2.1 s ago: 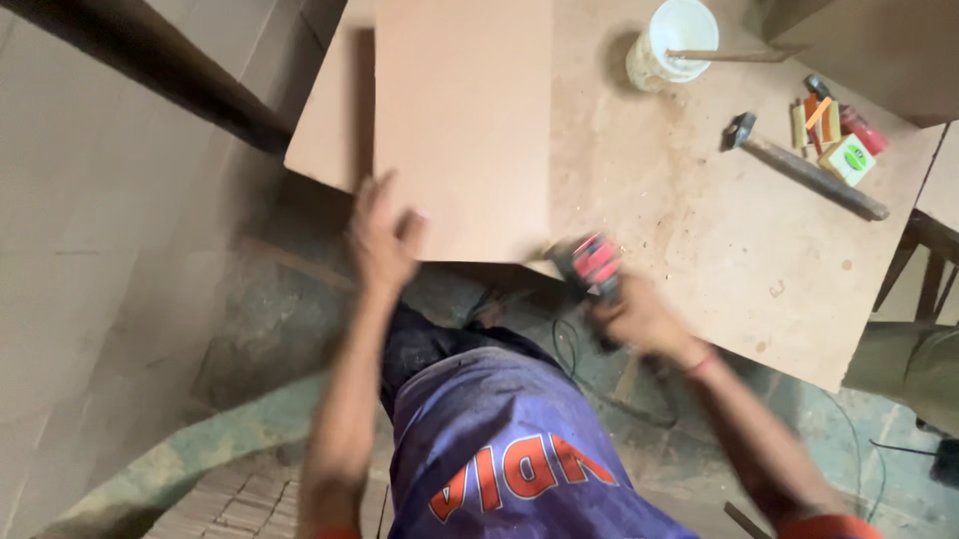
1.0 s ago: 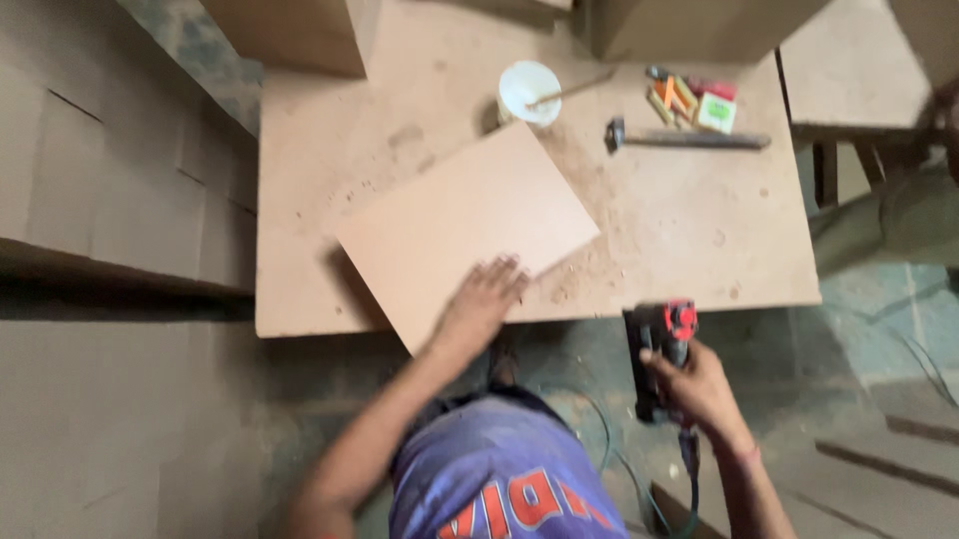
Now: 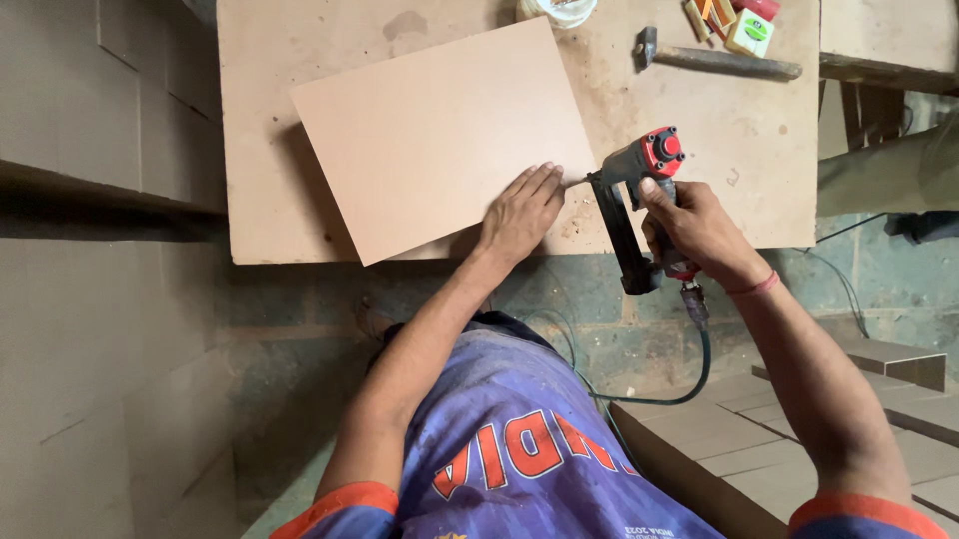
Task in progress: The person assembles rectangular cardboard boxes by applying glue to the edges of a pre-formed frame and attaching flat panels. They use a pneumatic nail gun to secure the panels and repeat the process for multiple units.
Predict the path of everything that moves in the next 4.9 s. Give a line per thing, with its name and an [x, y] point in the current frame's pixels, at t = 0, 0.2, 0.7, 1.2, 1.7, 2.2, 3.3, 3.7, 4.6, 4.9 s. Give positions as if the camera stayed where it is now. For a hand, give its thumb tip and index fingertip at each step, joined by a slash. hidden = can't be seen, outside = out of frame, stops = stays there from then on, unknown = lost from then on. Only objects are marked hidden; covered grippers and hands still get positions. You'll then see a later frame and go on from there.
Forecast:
closed brown board box: [444, 138] [441, 138] [441, 135] [437, 127] [439, 121] [435, 120] [438, 106] [435, 106] [358, 147] [348, 133]
red and black pneumatic nail gun: [644, 202] [642, 200] [626, 201] [596, 202] [546, 207] [537, 206] [485, 222] [589, 151] [592, 209] [588, 134]
left hand: [549, 202]/[556, 187] [548, 200]/[555, 186] [526, 205]/[530, 192] [490, 211]/[496, 196] [446, 222]/[449, 207] [442, 220]/[446, 205] [403, 230]/[406, 215] [409, 228]/[408, 216] [385, 169]/[353, 123] [498, 179]/[494, 153]
right hand: [643, 183]/[651, 225] [639, 178]/[649, 222] [626, 183]/[631, 220] [593, 184]/[604, 220] [539, 193]/[556, 224] [529, 193]/[546, 224] [478, 215]/[510, 246] [576, 155]/[595, 179] [585, 225]/[612, 238] [579, 136]/[616, 162]

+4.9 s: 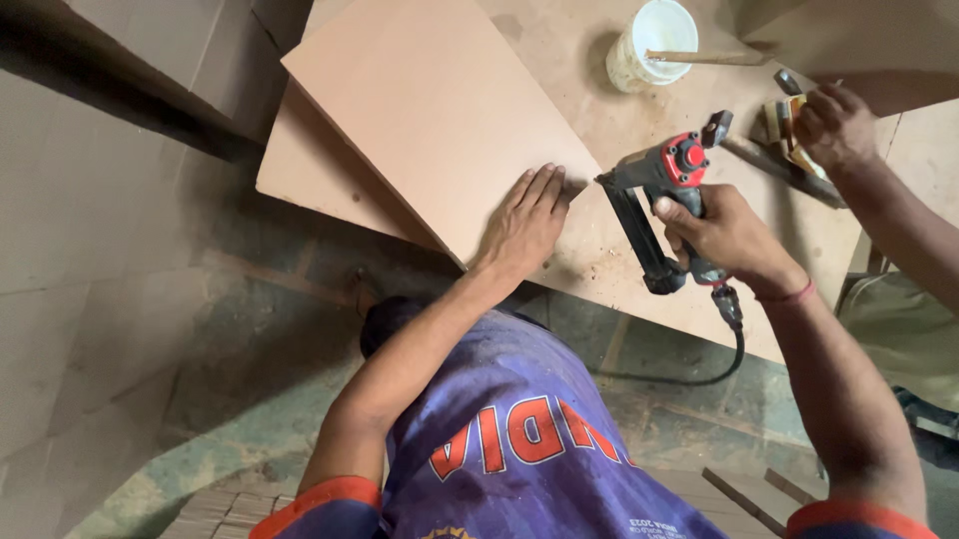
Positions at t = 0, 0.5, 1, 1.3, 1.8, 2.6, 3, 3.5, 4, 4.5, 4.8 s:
closed brown board box: [439, 112] [439, 112] [441, 108] [444, 107] [441, 118] [456, 124] [460, 130] [463, 132] [459, 124] [454, 113] [467, 134]
red and black pneumatic nail gun: [664, 207] [658, 191] [660, 191] [652, 214] [625, 234] [609, 257] [602, 270] [591, 274] [672, 202] [688, 185] [762, 170]
left hand: [556, 212]/[561, 187] [556, 210]/[564, 180] [558, 207]/[563, 183] [544, 237]/[546, 213] [514, 268]/[517, 247] [498, 278]/[505, 253] [487, 284]/[499, 254] [482, 282]/[493, 257] [480, 276]/[485, 250] [350, 106]/[299, 68] [318, 100]/[304, 88]
right hand: [656, 205]/[677, 241] [646, 186]/[674, 225] [647, 190]/[676, 227] [639, 215]/[668, 250] [612, 239]/[649, 269] [590, 270]/[626, 288] [584, 288]/[622, 305] [569, 296]/[606, 307] [645, 218]/[681, 227] [653, 211]/[687, 185] [508, 290]/[528, 247]

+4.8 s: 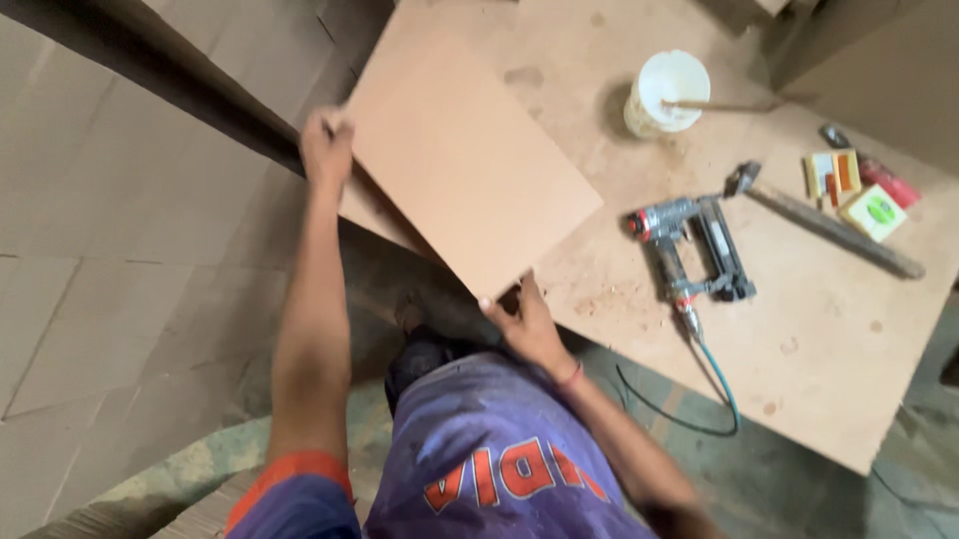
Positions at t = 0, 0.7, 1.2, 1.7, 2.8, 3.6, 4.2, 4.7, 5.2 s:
closed brown board box: [468, 162] [483, 193] hidden hidden hidden hidden hidden hidden hidden
wooden glue stick: [719, 105] [719, 105] [719, 105] [719, 105] [719, 105] [719, 105] [719, 105] [719, 105] [745, 76]
left hand: [348, 129]/[339, 119] [333, 246]/[338, 212] unknown
right hand: [488, 303]/[515, 267] [589, 274]/[624, 231] unknown

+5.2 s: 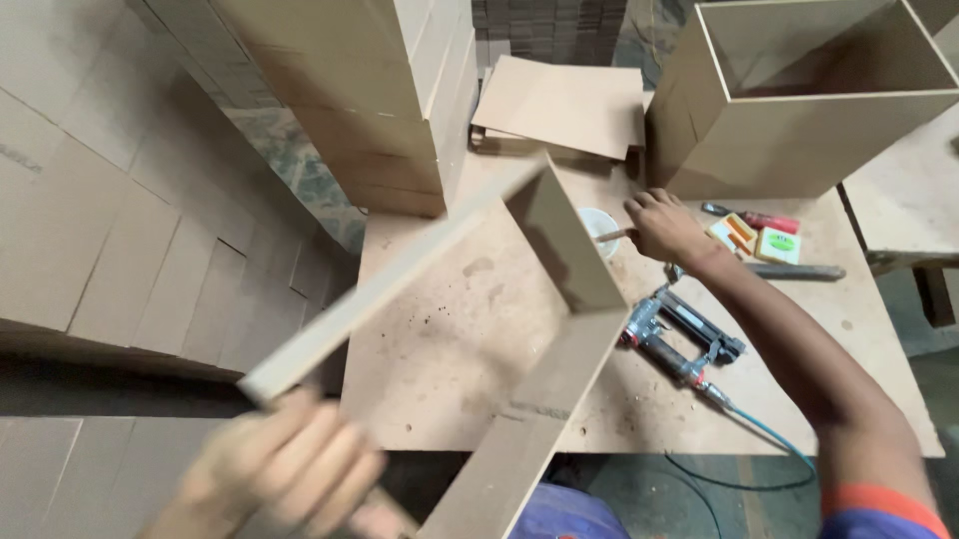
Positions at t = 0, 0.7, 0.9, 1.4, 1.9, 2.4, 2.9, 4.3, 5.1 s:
open rectangular board frame: [450, 359] [454, 372] [453, 368] [465, 350] [469, 350] [474, 340] [474, 340] [423, 347] [410, 363]
wooden glue stick: [622, 234] [616, 280] [619, 287] [652, 308] [609, 432] [590, 420] [450, 434] [474, 489] [514, 498]
left hand: [402, 490]/[356, 420] [375, 389]/[367, 363] [379, 398]/[340, 367] [369, 388]/[366, 345] [377, 373]/[366, 341] [351, 368]/[362, 357] [369, 372]/[372, 359] [361, 395]/[370, 372] [432, 447]/[412, 437]
right hand: [633, 236]/[632, 210] [640, 290]/[629, 284] [636, 298]/[630, 299] [675, 323]/[663, 318] [608, 440]/[605, 419] [599, 443]/[598, 412] [470, 461]/[460, 422] [498, 513]/[484, 472] [524, 504]/[529, 480]

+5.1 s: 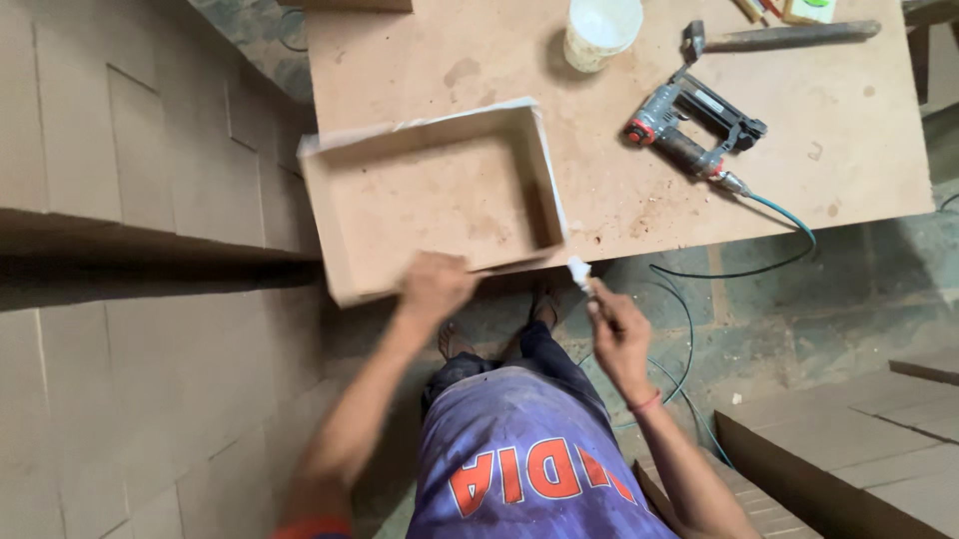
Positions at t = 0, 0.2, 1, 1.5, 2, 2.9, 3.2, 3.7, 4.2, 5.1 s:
open rectangular board frame: [435, 199] [465, 208] [473, 196] [459, 170] [462, 168] [479, 156] [479, 156] [479, 156] [475, 189] [543, 196]
wooden glue stick: [595, 295] [617, 258] [585, 220] [544, 328] [586, 261] [537, 306] [525, 327] [482, 335] [665, 132] outside
left hand: [481, 277]/[459, 273] [542, 260]/[533, 252] [386, 304]/[383, 269] [446, 291]/[413, 286] [463, 255]/[462, 247] [393, 271]/[391, 261] [393, 278]/[391, 269] [395, 274]/[392, 255] [419, 252]/[451, 225] [592, 256]/[582, 233]
right hand: [592, 304]/[594, 281] [613, 269]/[620, 249] [584, 246]/[580, 215] [563, 342]/[542, 321] [585, 285]/[583, 252] [552, 324]/[537, 296] [526, 328]/[518, 321] [504, 361]/[486, 324] [669, 151]/[670, 137] outside

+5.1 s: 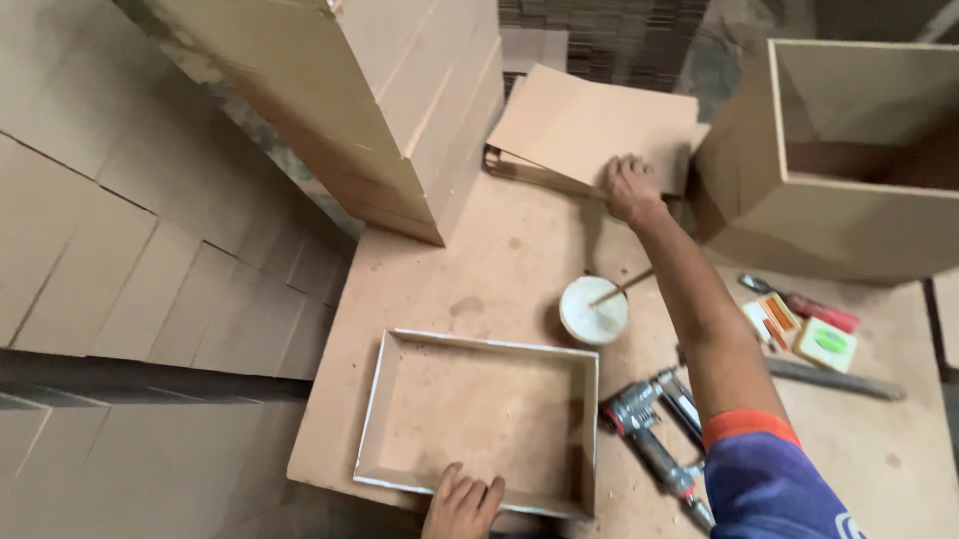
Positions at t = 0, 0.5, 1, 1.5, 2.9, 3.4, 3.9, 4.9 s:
red and black pneumatic nail gun: [659, 434] [659, 434] [659, 434] [659, 434] [659, 434] [659, 434] [659, 434] outside
open rectangular board frame: [479, 424] [478, 427] [452, 403] stops
flat brown board panel: [595, 129] [599, 68] [458, 432] [434, 381] [447, 391] [453, 390] [455, 391] [444, 389]
left hand: [497, 509]/[496, 480] [484, 528]/[476, 479] [348, 441]/[347, 385] [352, 359]/[343, 312] [335, 433]/[333, 403] stops
right hand: [610, 190]/[616, 154] [664, 100]/[665, 88] [626, 430]/[586, 375] [517, 442]/[539, 415] [532, 522]/[540, 512] [542, 519]/[545, 510] [578, 513]/[591, 483] outside

